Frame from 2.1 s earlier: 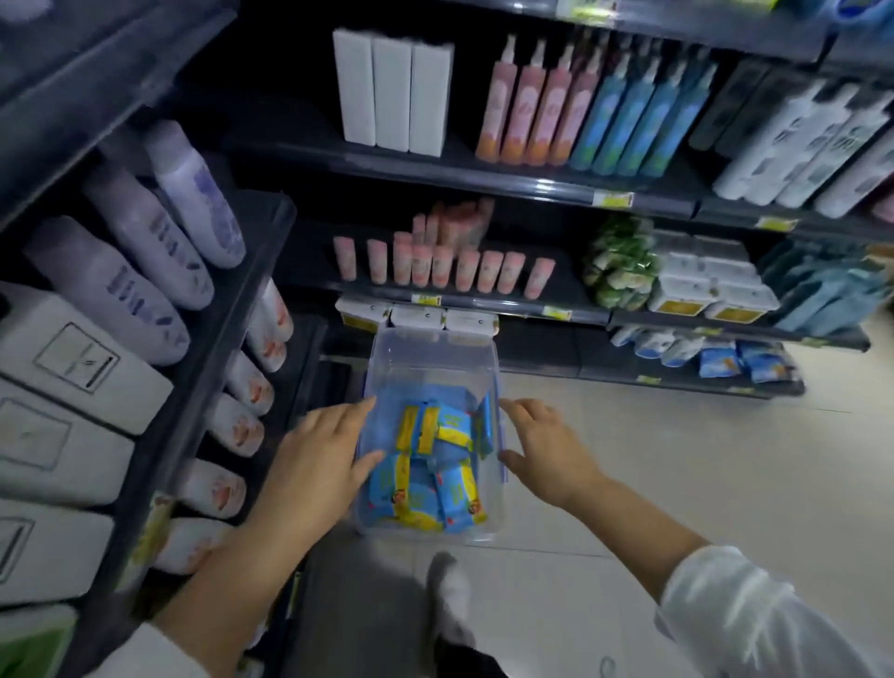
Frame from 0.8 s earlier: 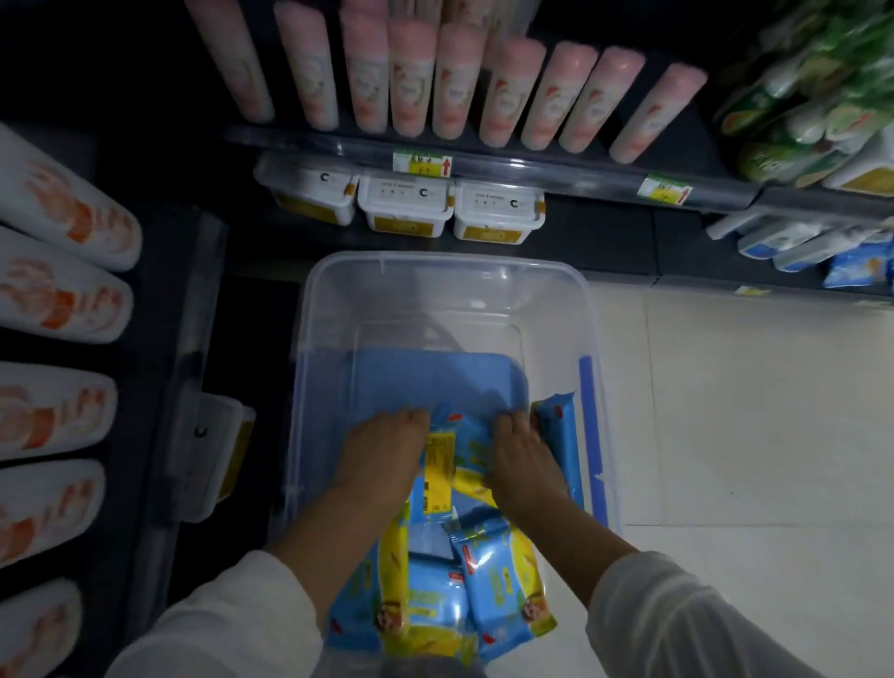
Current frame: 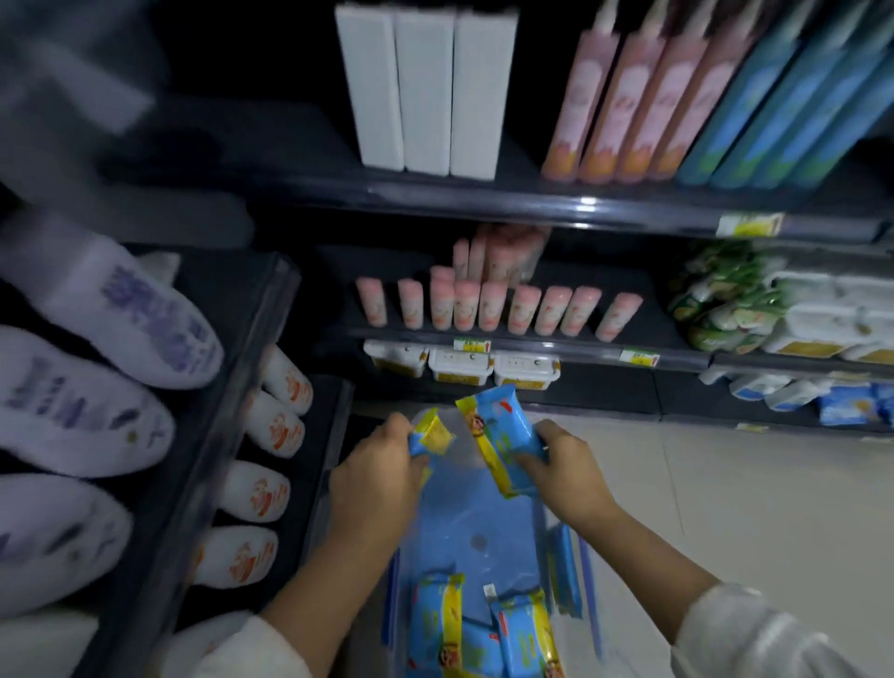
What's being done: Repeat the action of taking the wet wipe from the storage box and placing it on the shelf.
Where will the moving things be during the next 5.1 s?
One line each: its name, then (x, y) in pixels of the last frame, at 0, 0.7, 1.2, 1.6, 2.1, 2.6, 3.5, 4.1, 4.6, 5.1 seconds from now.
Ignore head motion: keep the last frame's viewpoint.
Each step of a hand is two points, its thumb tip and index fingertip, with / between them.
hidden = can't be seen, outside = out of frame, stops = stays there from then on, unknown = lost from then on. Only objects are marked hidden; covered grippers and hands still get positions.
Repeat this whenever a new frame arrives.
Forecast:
blue and yellow wet wipe pack: (429, 436) outside hidden hidden hidden hidden hidden hidden hidden hidden
blue and yellow wet wipe pack: (503, 439) (550, 375) hidden hidden hidden hidden hidden hidden hidden hidden
right hand: (516, 451)/(521, 445) (593, 377)/(605, 354) unknown

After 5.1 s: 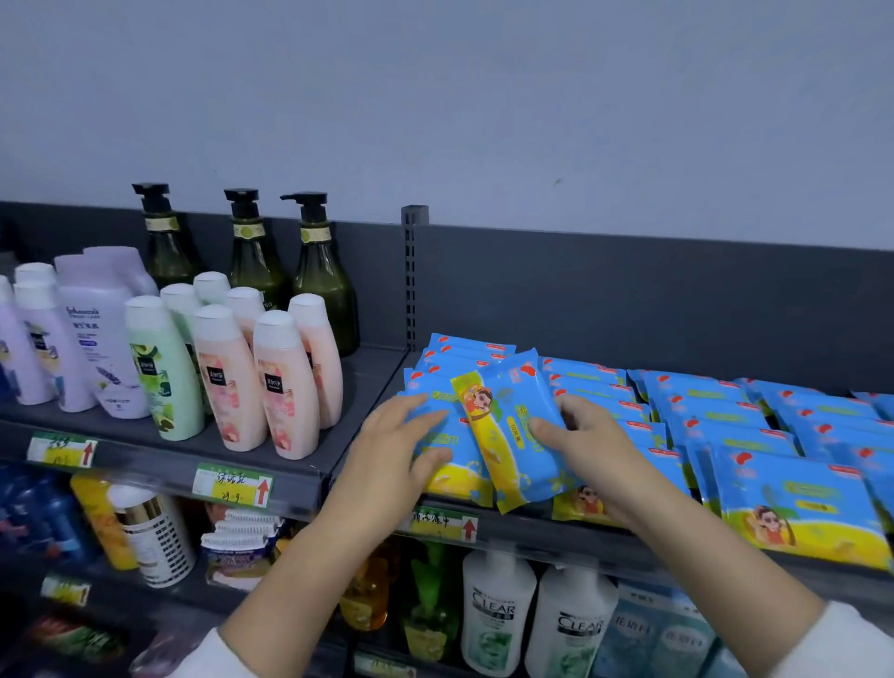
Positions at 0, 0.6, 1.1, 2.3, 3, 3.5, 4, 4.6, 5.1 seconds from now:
blue and yellow wet wipe pack: (450, 450) (421, 451) (421, 451) (421, 451) (421, 451) (421, 451) (421, 451) hidden hidden
blue and yellow wet wipe pack: (514, 429) (639, 450) (623, 477) (596, 472) (584, 475) (584, 475) (584, 475) (584, 475) hidden
left hand: (452, 445)/(444, 405) (528, 472)/(528, 425) (600, 486)/(592, 457) (583, 473)/(580, 432) (798, 539)/(785, 508) (798, 555)/(744, 487) (752, 499)/(736, 455) outside outside
right hand: (525, 419)/(528, 427) (660, 444)/(651, 418) (634, 500)/(622, 416) (610, 482)/(617, 426) (842, 532)/(857, 461) (796, 505)/(804, 435) (800, 509)/(807, 440) outside unknown

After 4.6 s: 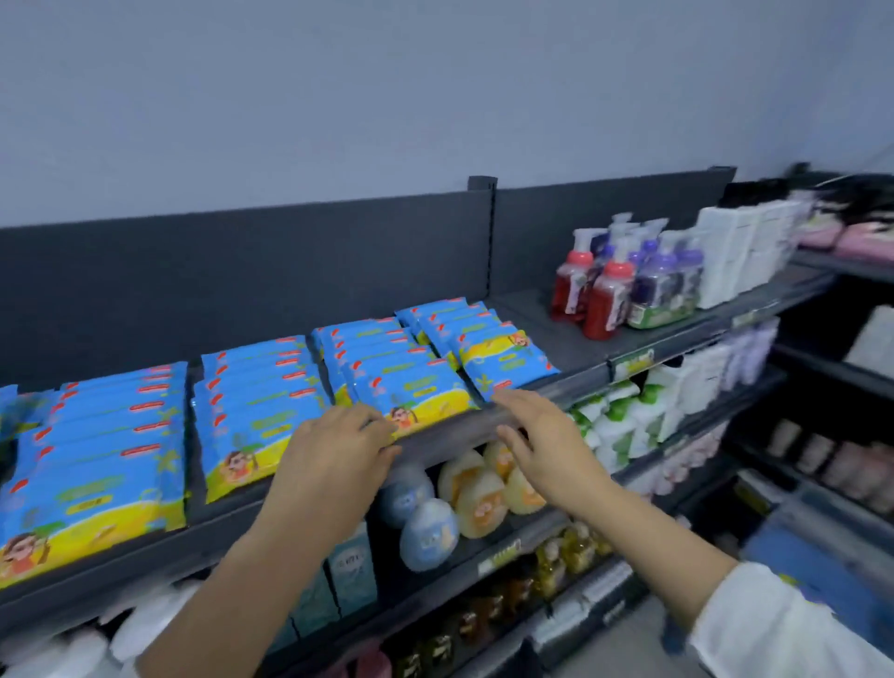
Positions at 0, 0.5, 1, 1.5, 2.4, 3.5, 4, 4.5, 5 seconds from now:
blue and yellow wet wipe pack: hidden (777, 586) (777, 586) (777, 586) (786, 592) (853, 383) (820, 342) (753, 391) (630, 445)
blue and yellow wet wipe pack: hidden (853, 645) (853, 645) (853, 645) (855, 643) outside (865, 357) (830, 355) (742, 355)
left hand: (384, 472)/(382, 452) (764, 502)/(755, 476) outside/(876, 481) (850, 516)/(842, 498) (776, 596)/(804, 582) (833, 379)/(819, 377) (799, 334)/(795, 331) (752, 379)/(747, 386) (639, 437)/(639, 450)
right hand: (497, 424)/(488, 390) outside outside outside (864, 655)/(853, 637) outside (830, 373)/(824, 374) (743, 373)/(736, 371) (643, 368)/(639, 369)

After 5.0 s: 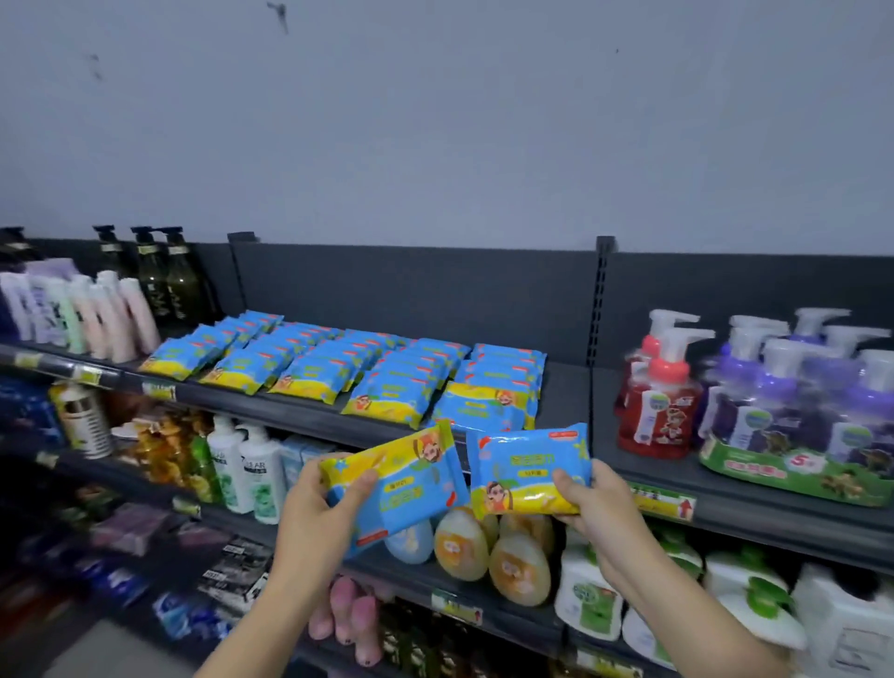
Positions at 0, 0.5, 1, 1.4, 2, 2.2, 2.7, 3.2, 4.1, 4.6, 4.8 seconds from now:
blue and yellow wet wipe pack: (395, 485) (277, 427) (287, 377) (309, 361) (291, 353) (300, 360) (356, 379) (316, 350) (295, 375) (297, 373) (300, 369)
blue and yellow wet wipe pack: (529, 470) (402, 404) (386, 389) (373, 390) (377, 393) (385, 397) stops
left hand: (372, 468)/(362, 476) (257, 416)/(250, 415) (273, 365)/(265, 368) (294, 350)/(287, 351) (289, 343)/(278, 343) (296, 351)/(288, 349) (345, 388)/(336, 384) (275, 376)/(284, 371) (271, 387)/(283, 377) (282, 377)/(301, 368) (291, 394)/(296, 385)
right hand: (553, 467)/(552, 468) (415, 403)/(418, 403) (390, 385)/(416, 384) (374, 395)/(369, 373) (371, 399)/(366, 382) (360, 371)/(367, 354) (377, 386)/(417, 373) (325, 347)/(333, 325) (298, 372)/(303, 347) (325, 388)/(317, 371) (317, 383)/(315, 366)

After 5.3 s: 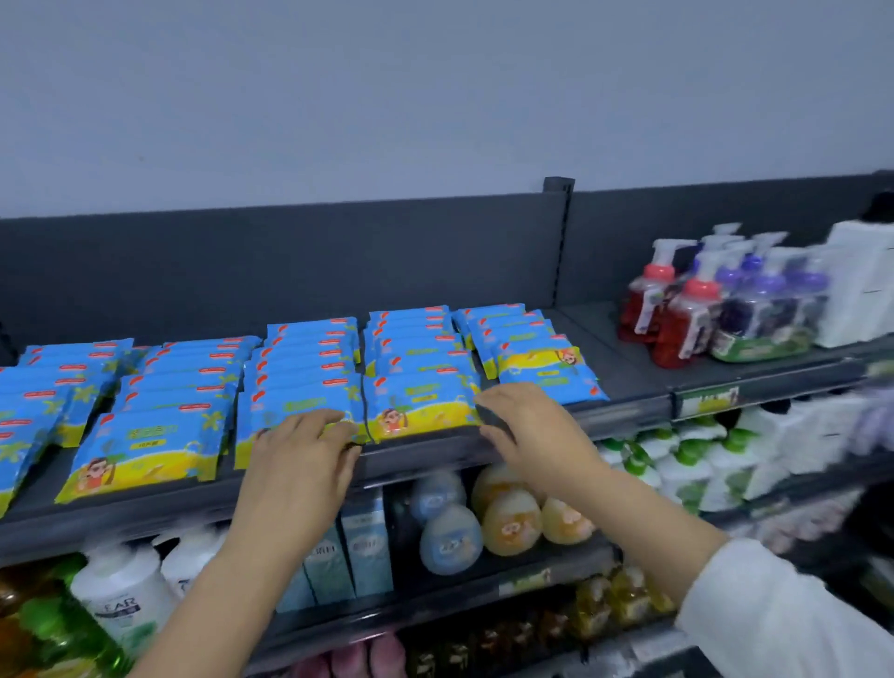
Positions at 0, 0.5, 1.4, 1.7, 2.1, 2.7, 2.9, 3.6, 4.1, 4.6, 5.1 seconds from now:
left hand: (348, 460)/(346, 448) (723, 545)/(715, 504) outside outside outside outside outside outside outside outside outside/(857, 473)
right hand: (479, 422)/(470, 392) outside outside outside outside outside outside outside outside outside outside

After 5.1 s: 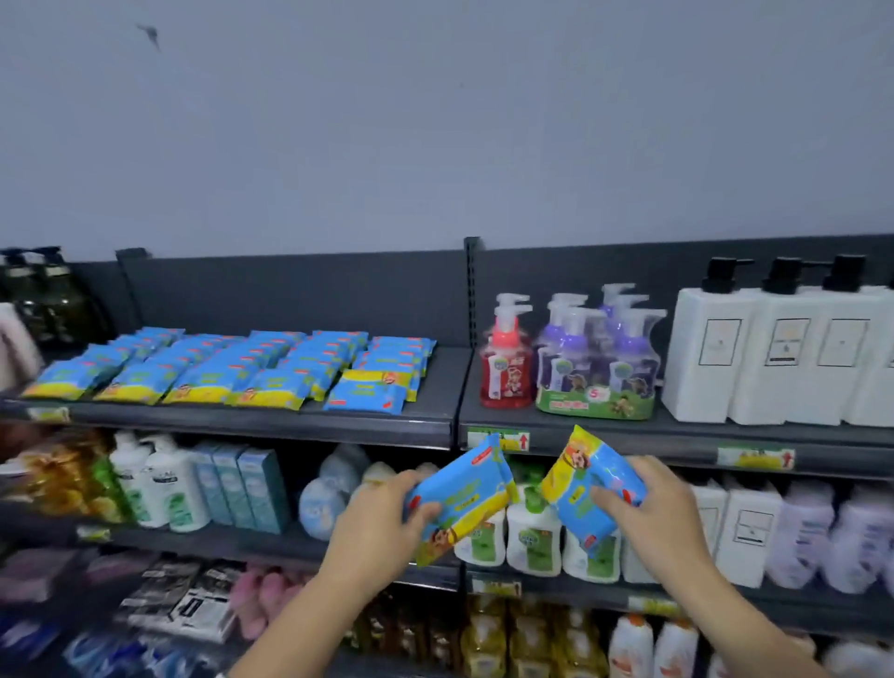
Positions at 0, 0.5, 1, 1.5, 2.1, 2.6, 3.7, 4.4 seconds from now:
blue and yellow wet wipe pack: (462, 496) (296, 478) (180, 416) (111, 394) (74, 365) (53, 353) (50, 375) (55, 375)
blue and yellow wet wipe pack: (591, 485) (396, 445) (251, 390) (161, 347) (135, 328) (96, 317) (64, 333) (61, 335)
left hand: (440, 497)/(434, 483) (277, 482)/(279, 473) (164, 421)/(167, 417) (95, 395)/(96, 389) (49, 364)/(44, 358) (42, 346)/(51, 330) (46, 362)/(61, 349) (50, 370)/(68, 351)
right hand: (594, 489)/(603, 485) (407, 445)/(417, 444) (268, 395)/(269, 390) (176, 350)/(177, 345) (140, 331)/(138, 325) (117, 319)/(110, 315) (89, 335)/(93, 333) (86, 336)/(96, 337)

